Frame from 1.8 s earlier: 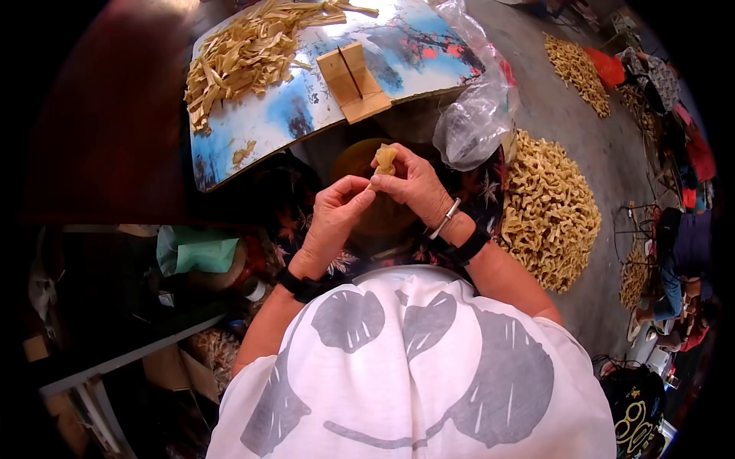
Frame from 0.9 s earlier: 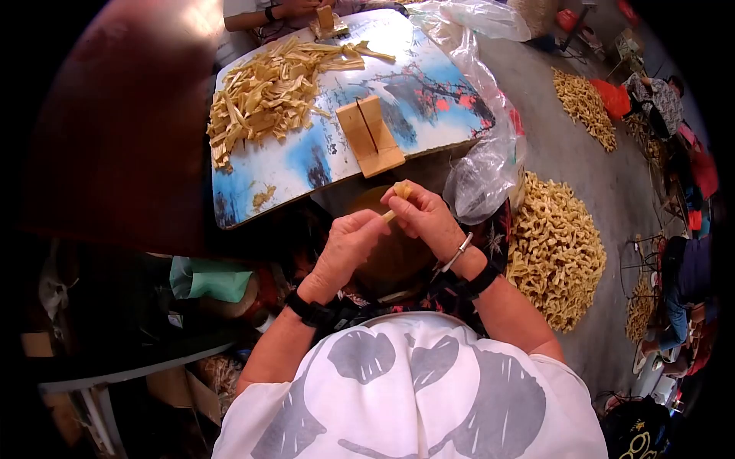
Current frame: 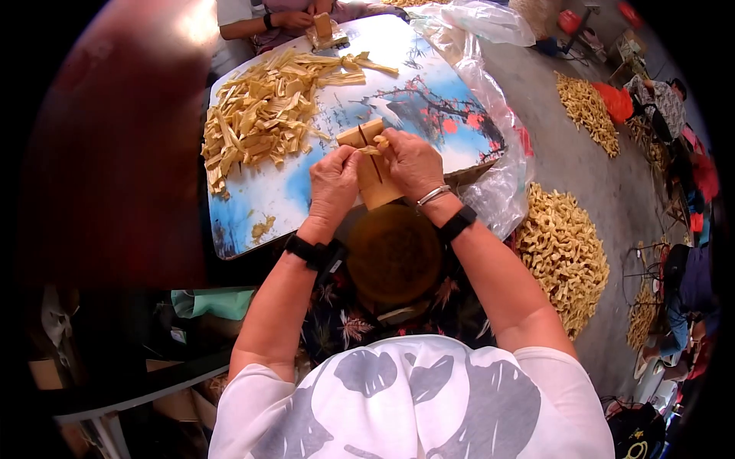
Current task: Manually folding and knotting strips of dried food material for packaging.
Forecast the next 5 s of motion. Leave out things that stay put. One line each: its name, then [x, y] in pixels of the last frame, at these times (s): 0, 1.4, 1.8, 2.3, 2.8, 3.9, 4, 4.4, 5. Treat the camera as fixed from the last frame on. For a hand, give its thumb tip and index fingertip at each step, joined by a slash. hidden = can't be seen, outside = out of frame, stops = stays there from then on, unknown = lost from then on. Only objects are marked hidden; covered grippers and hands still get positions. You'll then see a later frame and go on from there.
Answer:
pale yellow tofu skin strip: [371, 148] [404, 269] [411, 276] [393, 279] [384, 278] [396, 257] [403, 259] [403, 245] [372, 150]
left hand: [353, 152]/[353, 156] [395, 276]/[400, 270] [407, 287]/[411, 277] [393, 276]/[393, 266] [366, 266]/[366, 267] [389, 274]/[386, 269] [386, 276]/[384, 272] [395, 270]/[399, 273] [351, 159]/[348, 164]
right hand: [390, 146]/[390, 142] [406, 293]/[407, 286] [410, 260]/[404, 265] [400, 267]/[385, 269] [395, 269]/[388, 285] [392, 267]/[391, 268] [396, 269]/[397, 267] [397, 258]/[398, 257] [390, 141]/[395, 143]

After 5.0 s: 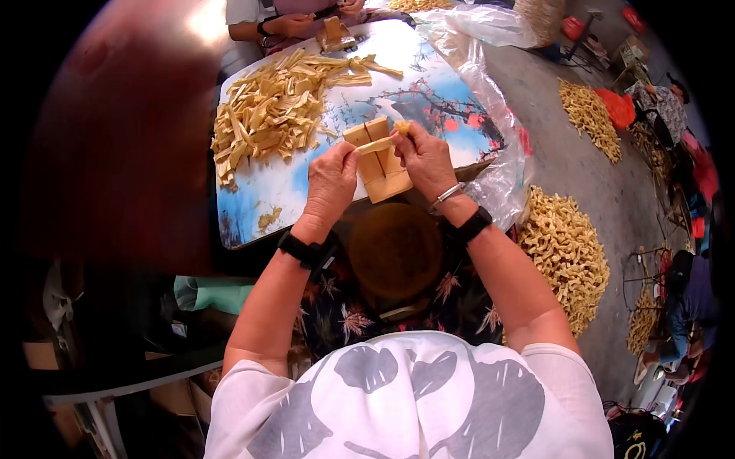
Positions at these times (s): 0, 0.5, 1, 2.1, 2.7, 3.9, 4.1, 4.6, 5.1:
pale yellow tofu skin strip: [377, 145] [354, 149] [389, 248] [402, 275] [403, 256] [395, 252] [398, 250] [402, 241] [407, 244]
left hand: [357, 153]/[353, 157] [346, 155]/[353, 158] [380, 247]/[381, 248] [398, 268]/[401, 257] [399, 267]/[394, 258] [393, 267]/[392, 262] [391, 263]/[386, 259] [392, 263]/[389, 256] [388, 267]/[388, 263]
right hand: [394, 136]/[398, 139] [401, 159]/[407, 155] [395, 238]/[393, 233] [401, 258]/[393, 261] [405, 254]/[395, 254] [397, 248]/[393, 245] [395, 244]/[392, 247] [393, 256]/[389, 251] [398, 260]/[399, 252]

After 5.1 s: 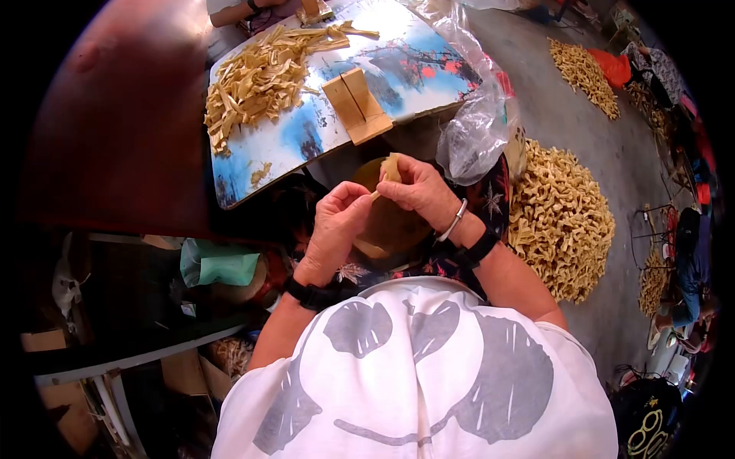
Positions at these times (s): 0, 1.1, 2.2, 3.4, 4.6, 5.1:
pale yellow tofu skin strip: [387, 173] [355, 92] [355, 170] [408, 196] [391, 183] [370, 174]
left hand: [370, 197]/[370, 195] [339, 102]/[340, 108] [360, 162]/[357, 166] [387, 208]/[393, 208] [384, 194]/[381, 188] [364, 179]/[363, 169]
right hand: [378, 188]/[380, 182] [367, 80]/[371, 84] [370, 176]/[375, 182] [385, 215]/[385, 209] [393, 188]/[382, 188] [391, 188]/[393, 196]

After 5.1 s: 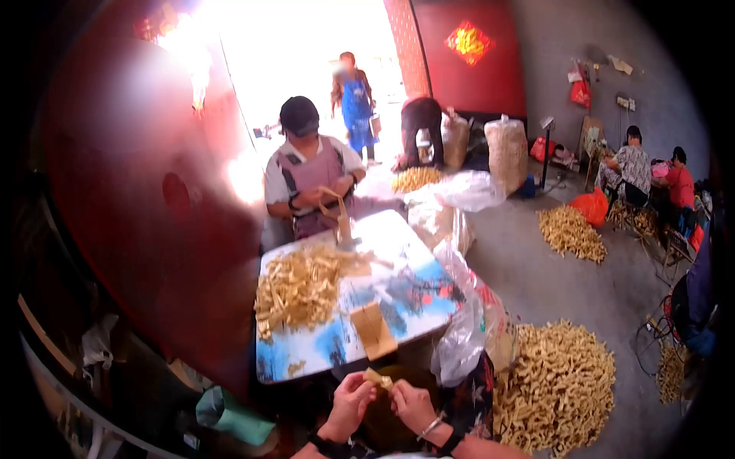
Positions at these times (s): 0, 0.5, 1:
left hand: [373, 383]/[373, 377] [376, 388]/[377, 379] [373, 396]/[376, 391]
right hand: [392, 390]/[393, 395] [383, 394]/[389, 391] [377, 390]/[374, 390]

